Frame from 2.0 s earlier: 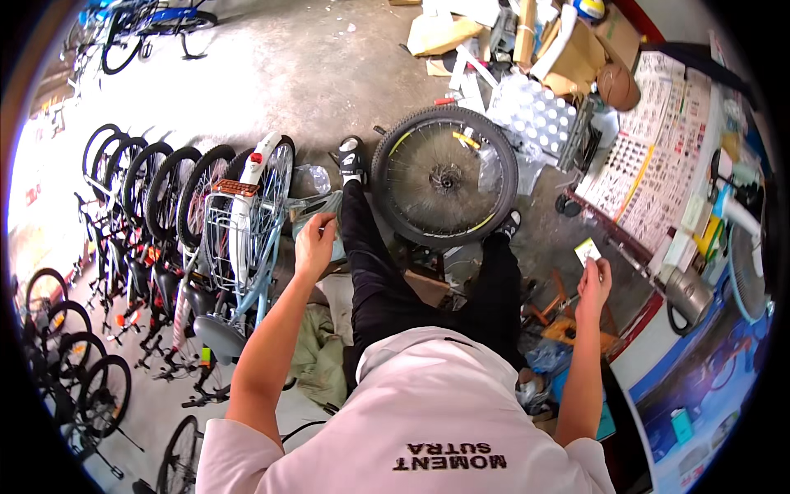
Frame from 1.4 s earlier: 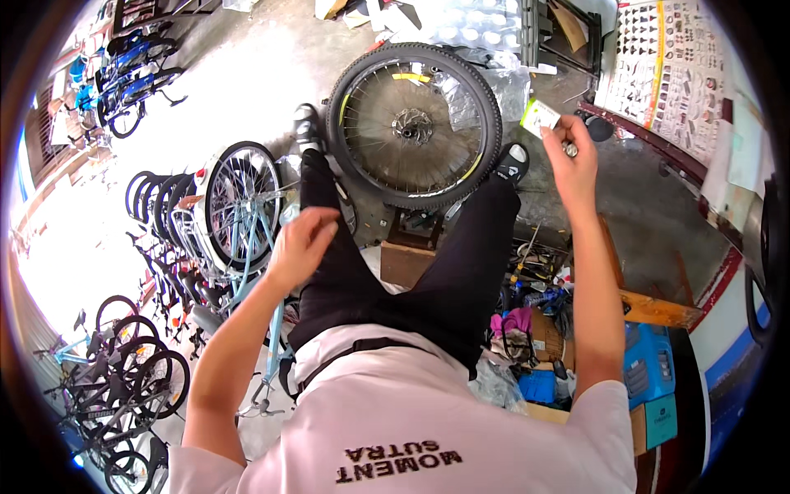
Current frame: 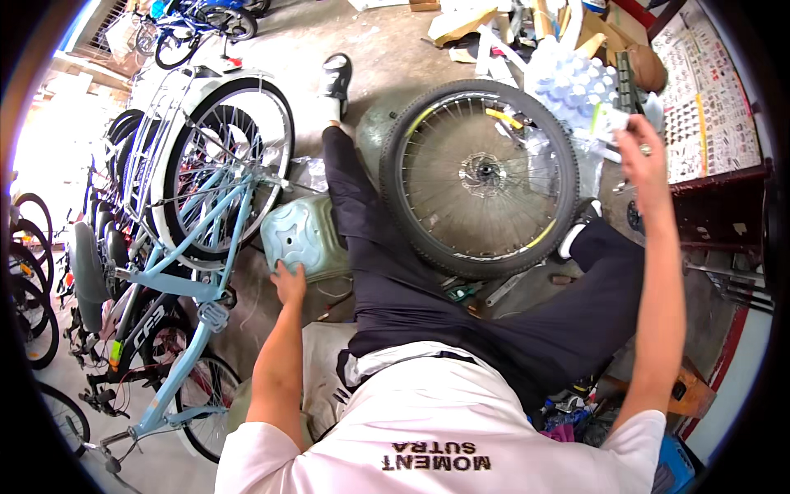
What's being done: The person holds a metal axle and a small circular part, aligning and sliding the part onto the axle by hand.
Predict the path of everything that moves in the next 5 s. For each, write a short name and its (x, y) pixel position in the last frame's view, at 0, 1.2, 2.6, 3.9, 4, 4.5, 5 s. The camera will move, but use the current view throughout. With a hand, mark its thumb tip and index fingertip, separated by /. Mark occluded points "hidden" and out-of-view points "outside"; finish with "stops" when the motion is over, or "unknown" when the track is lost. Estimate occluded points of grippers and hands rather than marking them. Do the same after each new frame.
small white and green box: (609, 122) (585, 130) (499, 189) (506, 199) (494, 198) (456, 202) (458, 217)
metal axle: (642, 147) (620, 153) (530, 200) (518, 198) (509, 185) (465, 187) (468, 201)
left hand: (298, 265)/(275, 259) (292, 222)/(287, 216) (504, 213)/(499, 172) (505, 206)/(510, 207) (492, 200)/(493, 204) (463, 198)/(455, 206) (464, 215)/(456, 221)
right hand: (620, 131)/(618, 128) (593, 134)/(591, 138) (507, 188)/(507, 199) (531, 148)/(521, 165) (531, 146)/(524, 161) (662, 193)/(655, 186) (698, 220)/(694, 230)

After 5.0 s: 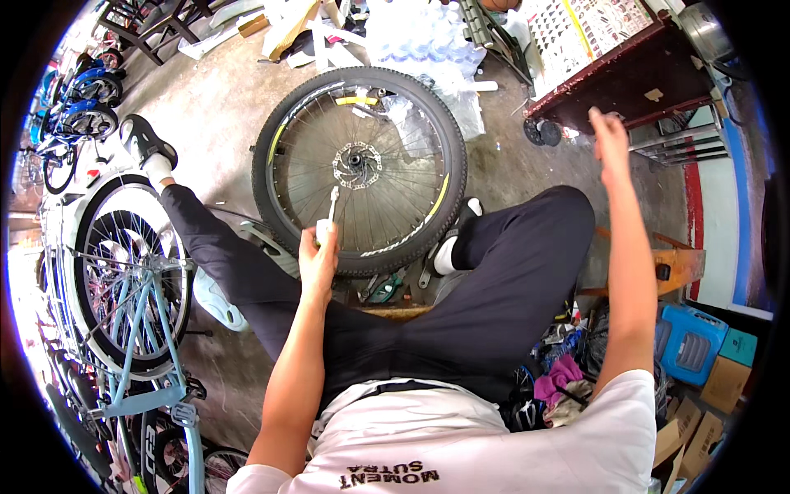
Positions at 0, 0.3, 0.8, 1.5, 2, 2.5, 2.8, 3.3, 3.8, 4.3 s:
small white and green box: (325, 231) (336, 233) (448, 176) (499, 162) (497, 179) stops
metal axle: (332, 209) (343, 215) (453, 169) (502, 157) (503, 169) (507, 160) (512, 150) (444, 130) (447, 100) (429, 100)
left hand: (333, 225)/(331, 233) (345, 234)/(338, 242) (450, 189)/(432, 179) (496, 175)/(484, 158) (490, 190)/(489, 171) (497, 166)/(492, 160) (495, 157)/(493, 152) (425, 149)/(419, 141) (414, 116)/(412, 106) (407, 124)/(402, 122)
right hand: (594, 110)/(594, 122) (530, 164)/(535, 166) (503, 178)/(512, 176) (503, 197)/(514, 195) (505, 196)/(514, 195) (511, 195)/(515, 195) (535, 147)/(521, 151) (478, 96)/(463, 94) (479, 74)/(464, 79) (448, 52)/(432, 70)

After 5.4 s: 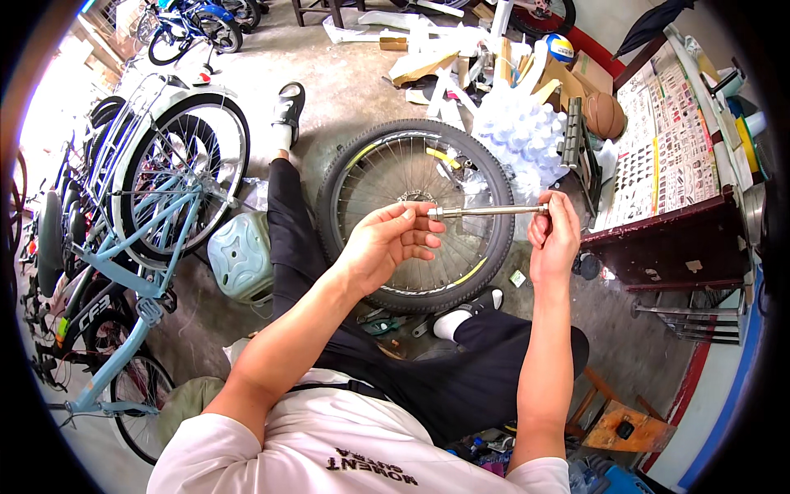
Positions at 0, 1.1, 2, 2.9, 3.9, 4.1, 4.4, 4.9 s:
metal axle: (489, 211) (435, 213) (436, 206) (429, 211) (434, 219) stops
small metal axle nut: (436, 214) (417, 183) (418, 177) (405, 184) (422, 200) stops
left hand: (411, 208)/(433, 210) (401, 167)/(417, 149) (372, 152)/(416, 163) (352, 173)/(400, 174) (419, 190)/(418, 187) stops
right hand: (556, 196)/(542, 202) (452, 229)/(442, 252) (453, 222)/(450, 240) (443, 230)/(443, 246) (441, 240)/(446, 237) (444, 237)/(444, 241) (443, 233)/(443, 236) (441, 232)/(443, 232)

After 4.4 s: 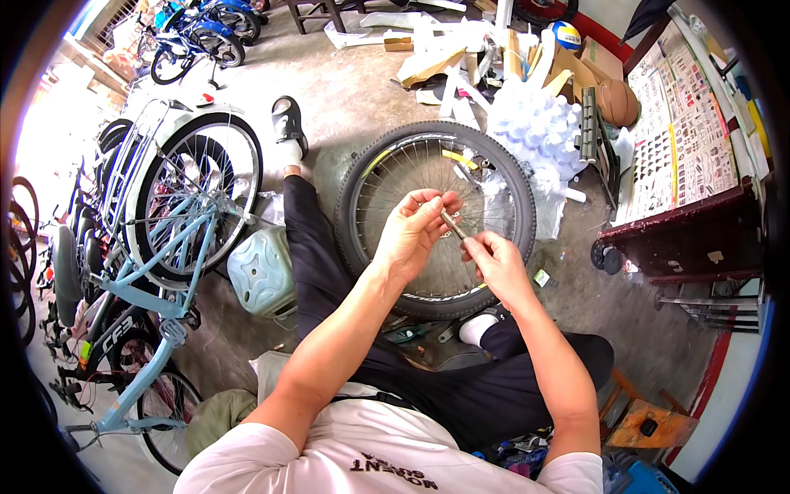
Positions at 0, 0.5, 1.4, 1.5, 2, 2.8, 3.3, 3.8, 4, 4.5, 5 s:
metal axle: (456, 228) (459, 233) (464, 241) (475, 235) (467, 234) (460, 230) (446, 236) (443, 244) (443, 238) (438, 243) (454, 235)
small metal axle nut: (442, 210) (444, 212) (303, 249) (294, 251) (261, 261) (265, 264) hidden hidden hidden hidden hidden
left hand: (437, 200)/(437, 195) (437, 202)/(438, 196) (430, 225)/(440, 221) (406, 232)/(414, 230) (261, 264)/(257, 265) (262, 265)/(264, 266) (304, 243)/(308, 238) (425, 229)/(437, 224) (420, 222)/(439, 222) (403, 216)/(434, 229) (401, 215)/(437, 219)
right hand: (466, 243)/(466, 245) (464, 243)/(465, 241) (467, 247)/(475, 247) (475, 248)/(483, 249) (472, 250)/(479, 252) (469, 248)/(477, 251) (457, 253)/(465, 255) (456, 256)/(451, 267) (456, 254)/(456, 263) (455, 254)/(456, 264) (462, 247)/(458, 254)

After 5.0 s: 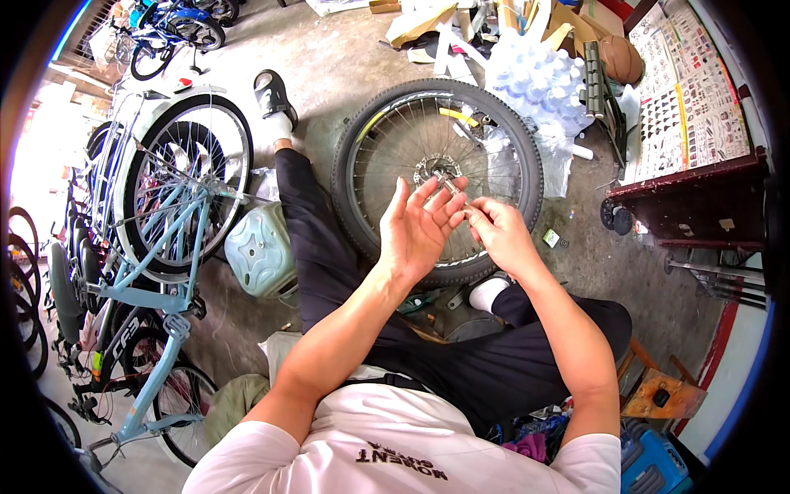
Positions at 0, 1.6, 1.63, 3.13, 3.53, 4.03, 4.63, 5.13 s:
left hand: (399, 178)/(439, 181) (391, 173)/(444, 173) (391, 174)/(445, 174) (399, 180)/(449, 175) (425, 185)/(449, 172) (427, 184)/(443, 173) (438, 204)/(441, 170) (437, 203)/(444, 168)

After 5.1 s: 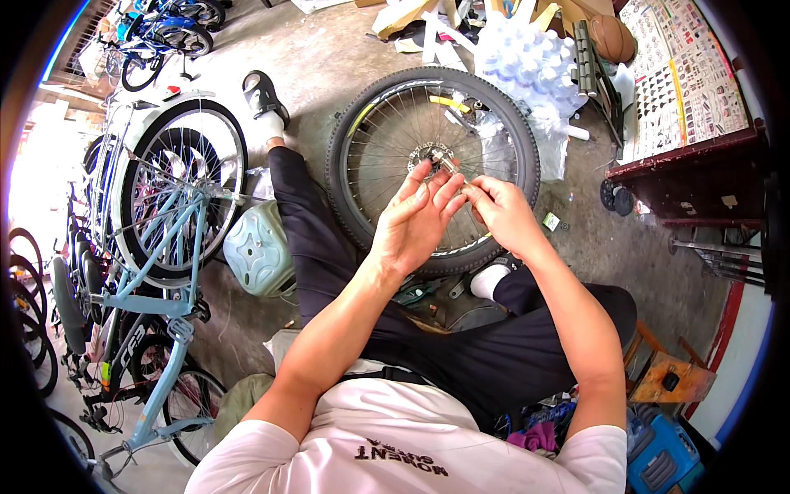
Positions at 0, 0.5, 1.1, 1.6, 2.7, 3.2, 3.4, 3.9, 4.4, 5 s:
left hand: (426, 189)/(432, 153) (426, 188)/(433, 152) (419, 184)/(434, 153) (408, 173)/(439, 153) (398, 161)/(445, 150) (388, 154)/(452, 147) (385, 157)/(446, 146) stops

